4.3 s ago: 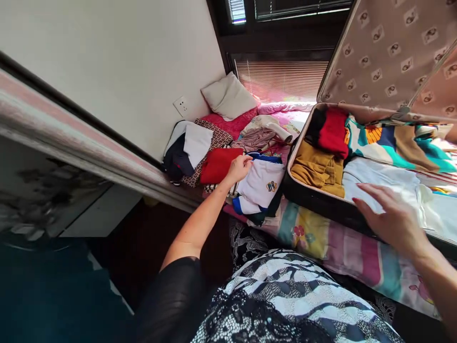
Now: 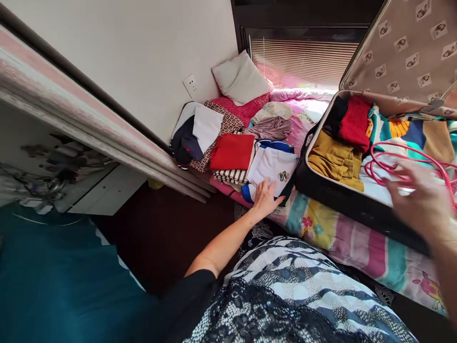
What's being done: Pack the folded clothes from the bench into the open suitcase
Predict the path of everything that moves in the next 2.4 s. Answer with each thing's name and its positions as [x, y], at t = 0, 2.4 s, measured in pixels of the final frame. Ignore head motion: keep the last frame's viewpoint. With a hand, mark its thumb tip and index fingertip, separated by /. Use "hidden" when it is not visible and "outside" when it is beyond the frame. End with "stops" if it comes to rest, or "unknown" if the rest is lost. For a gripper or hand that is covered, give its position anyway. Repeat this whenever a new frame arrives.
white shirt with blue trim: [272, 169] [402, 187]

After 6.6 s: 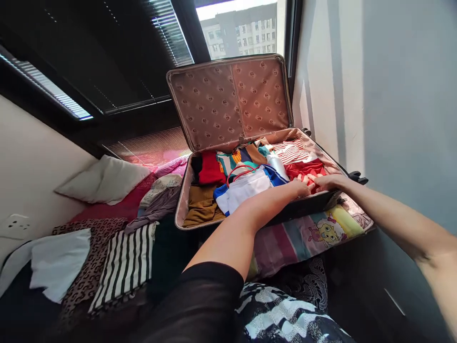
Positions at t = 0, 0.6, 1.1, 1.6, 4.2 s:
dark green garment: [170, 255] [170, 255] [170, 255] [173, 251] [188, 243]

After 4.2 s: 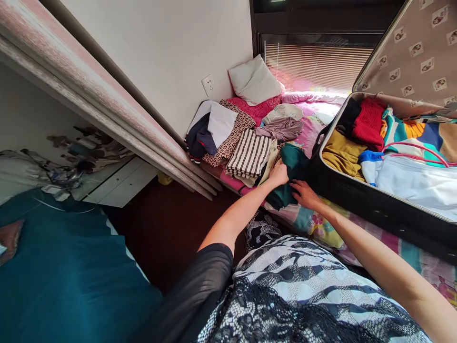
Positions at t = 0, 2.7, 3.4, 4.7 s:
dark green garment: [288, 173] outside outside outside
tan striped garment: hidden hidden [294, 168] [282, 175]
right hand: [293, 193]/[286, 187] outside unknown

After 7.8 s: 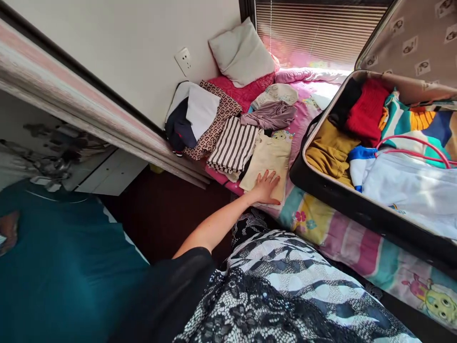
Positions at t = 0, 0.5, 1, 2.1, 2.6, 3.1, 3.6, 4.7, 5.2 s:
cream garment: [268, 164] [268, 162] [253, 159] [224, 181] hidden [410, 149] [417, 143] [397, 152] [412, 153]
left hand: [278, 204]/[279, 179] [269, 174]/[269, 172] [238, 142]/[244, 140] [185, 161]/[192, 156] unknown

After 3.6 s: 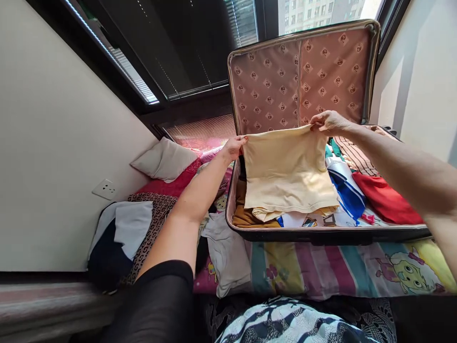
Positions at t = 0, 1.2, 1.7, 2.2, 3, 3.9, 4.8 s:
cream garment: [287, 174] [285, 184] [288, 182] [291, 185] [297, 156] [355, 118] [301, 151]
left hand: [254, 139]/[249, 142] [260, 169]/[256, 164] [265, 174]/[261, 167] [263, 178]/[263, 174] [249, 152]/[244, 147] [293, 99]/[281, 103] [304, 167]/[302, 157]
right hand: [312, 128]/[311, 131] [302, 171]/[313, 165] [304, 170]/[305, 165] [307, 166]/[309, 162] [354, 127]/[352, 127] [432, 65]/[432, 69] unknown

